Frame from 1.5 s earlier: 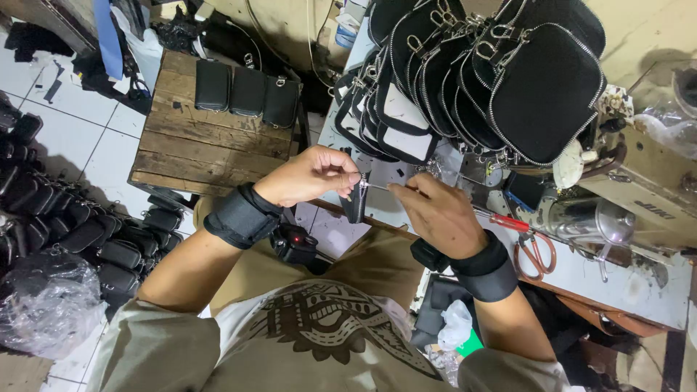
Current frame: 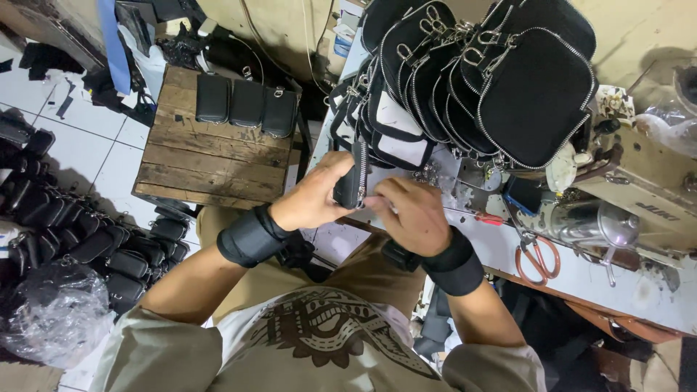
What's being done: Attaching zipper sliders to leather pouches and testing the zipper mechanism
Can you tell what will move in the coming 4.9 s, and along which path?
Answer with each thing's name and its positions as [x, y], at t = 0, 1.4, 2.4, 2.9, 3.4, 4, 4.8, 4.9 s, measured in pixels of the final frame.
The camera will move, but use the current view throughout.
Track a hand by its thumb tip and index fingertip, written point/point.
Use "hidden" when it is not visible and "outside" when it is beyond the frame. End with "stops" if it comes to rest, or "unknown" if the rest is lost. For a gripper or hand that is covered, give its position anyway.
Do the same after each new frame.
black leather zip pouch: [351, 180] [353, 199] [354, 194] [353, 195] [351, 194] [353, 193] [343, 184] [344, 186]
red-handled screwdriver: [449, 211] [437, 195] hidden hidden hidden hidden [410, 203] [410, 199]
left hand: [361, 208]/[364, 170] [350, 214]/[371, 181] [351, 212]/[374, 177] [346, 210]/[370, 175] [346, 208]/[370, 175] [343, 207]/[368, 171] [333, 203]/[358, 162] [334, 203]/[361, 162]
right hand: [368, 196]/[377, 202] [368, 193]/[369, 184] [375, 191]/[379, 182] [370, 189]/[375, 184] [364, 189]/[368, 181] [372, 185]/[368, 171] [432, 197]/[415, 203] [476, 186]/[429, 186]

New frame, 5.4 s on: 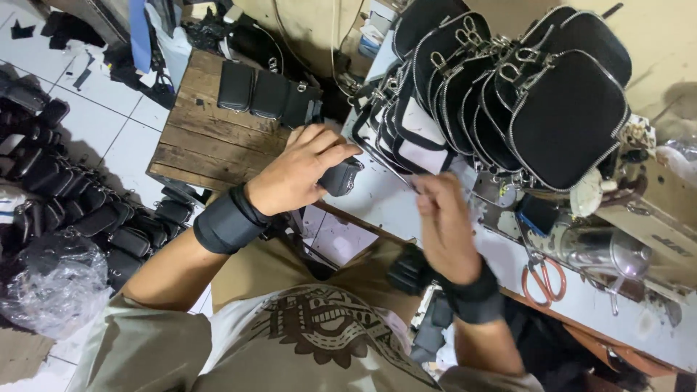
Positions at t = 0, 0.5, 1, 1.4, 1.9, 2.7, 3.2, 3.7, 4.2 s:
black leather zip pouch: [335, 172] [327, 162] [333, 167] [339, 173] [344, 178] [361, 193] [341, 151] [382, 174] [378, 189]
red-handled screwdriver: [419, 187] [459, 214] [464, 220] [459, 214] [471, 213] [449, 214] [436, 202] [442, 191] [431, 181]
left hand: [321, 189]/[356, 151] [315, 189]/[350, 154] [313, 187]/[349, 163] [328, 194]/[366, 176] [328, 194]/[366, 157] [342, 211]/[382, 173] [326, 176]/[348, 121] [349, 228]/[334, 96] [381, 224]/[384, 185]
right hand: [423, 193]/[415, 178] [444, 206]/[421, 200] [445, 204]/[424, 200] [427, 195]/[410, 198] [463, 199]/[429, 193] [410, 186]/[396, 189] [408, 194]/[422, 183] [419, 178]/[418, 161] [411, 182]/[413, 164]

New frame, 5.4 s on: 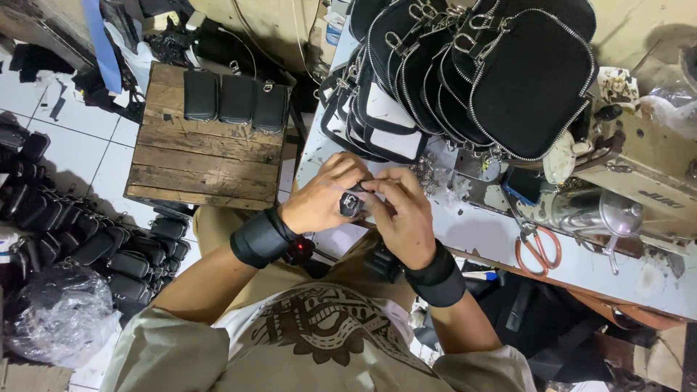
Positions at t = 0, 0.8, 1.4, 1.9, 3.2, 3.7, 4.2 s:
black leather zip pouch: [353, 200] [350, 198] [351, 197] [352, 196] [329, 188] stops
red-handled screwdriver: [390, 196] [374, 202] [375, 203] [378, 202] [456, 218] [457, 220] [474, 216]
left hand: [365, 217]/[368, 187] [367, 217]/[363, 186] [368, 215]/[367, 181] [369, 216]/[365, 182] [332, 189]/[344, 174] [322, 200]/[343, 180] [328, 203]/[345, 172]
right hand: [366, 191]/[365, 184] [359, 191]/[359, 182] [366, 187]/[360, 180] [377, 192]/[361, 173] [419, 200]/[412, 205] [422, 203]/[406, 204] [447, 194]/[426, 198]

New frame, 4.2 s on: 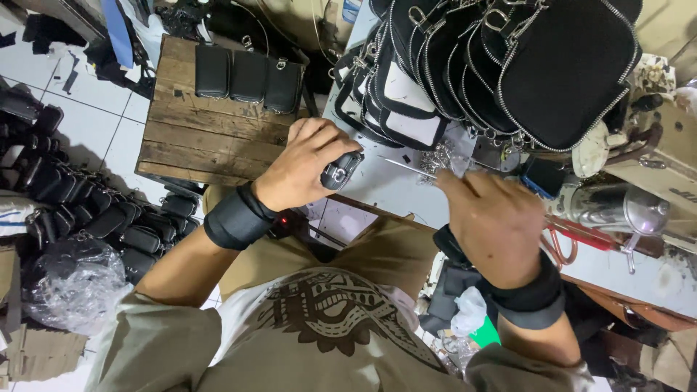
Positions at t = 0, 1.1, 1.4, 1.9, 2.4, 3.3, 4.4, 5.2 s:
black leather zip pouch: [341, 170] [345, 178] [356, 189] [353, 185] [322, 163] [181, 94] [189, 76] [202, 77]
red-handled screwdriver: [492, 201] [494, 208] [459, 205] [462, 204] [446, 199] stops
left hand: [338, 182]/[356, 150] [351, 196]/[364, 157] [358, 202]/[373, 172] [363, 209]/[379, 166] [350, 194]/[343, 139] [191, 120]/[180, 79] [217, 106]/[171, 73] [210, 82]/[204, 82]
right hand: [465, 177]/[441, 181] [459, 187]/[439, 190] [426, 185]/[404, 191] [428, 184]/[409, 187] [425, 190]/[423, 192] [436, 190]/[423, 187] stops

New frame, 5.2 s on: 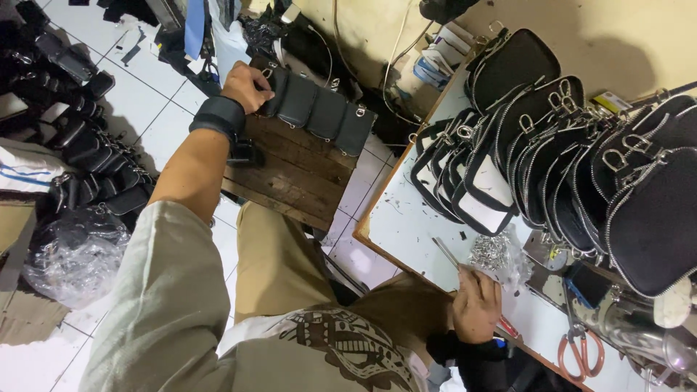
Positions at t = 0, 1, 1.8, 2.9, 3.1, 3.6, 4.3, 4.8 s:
red-handled screwdriver: [477, 287] [475, 288] [474, 285] [469, 284] [469, 284] [482, 277] [519, 350] [519, 350]
black zip pouch with white lining: [657, 225] [657, 225] [657, 225] [657, 225] [657, 225] [657, 225] [629, 165] [607, 180]
left hand: [274, 92]/[268, 91] [327, 107]/[338, 82] [358, 89]/[359, 90] [367, 141]/[376, 99] [370, 136]/[372, 92] [358, 138]/[367, 97] [302, 178]/[302, 149] [357, 299]/[372, 276]
right hand: [468, 276]/[459, 267] [468, 276]/[457, 267] [463, 276]/[455, 262] [460, 272]/[451, 261] [460, 272]/[452, 260] [476, 275]/[466, 262] [569, 260]/[613, 246] outside/[689, 339]

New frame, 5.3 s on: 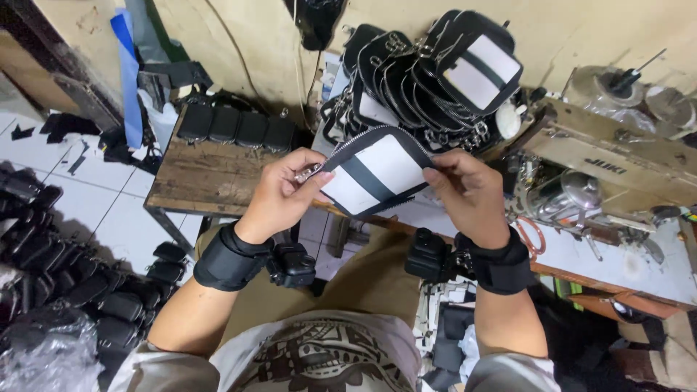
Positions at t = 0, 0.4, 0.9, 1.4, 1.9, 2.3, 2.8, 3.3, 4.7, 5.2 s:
black zip pouch with white lining: [375, 169] [362, 186] [336, 210] [350, 186] [350, 183] [341, 183] [340, 184] [336, 204] [334, 217] [327, 192]
left hand: [329, 176]/[331, 163] [318, 201]/[313, 189] [310, 184]/[318, 187] [299, 215]/[322, 207] [328, 195]/[325, 195] [320, 167]/[318, 175] [319, 178]/[317, 183] [343, 225]/[354, 178] [332, 232]/[348, 192] [346, 222]/[332, 166]
right hand: [425, 171]/[430, 168] [412, 164]/[430, 170] [367, 189]/[369, 182] [389, 159]/[388, 153] [378, 170]/[378, 159] [377, 186]/[375, 170] [392, 176]/[375, 185] [345, 212]/[358, 210] [354, 180]/[342, 174] [331, 220]/[339, 180]

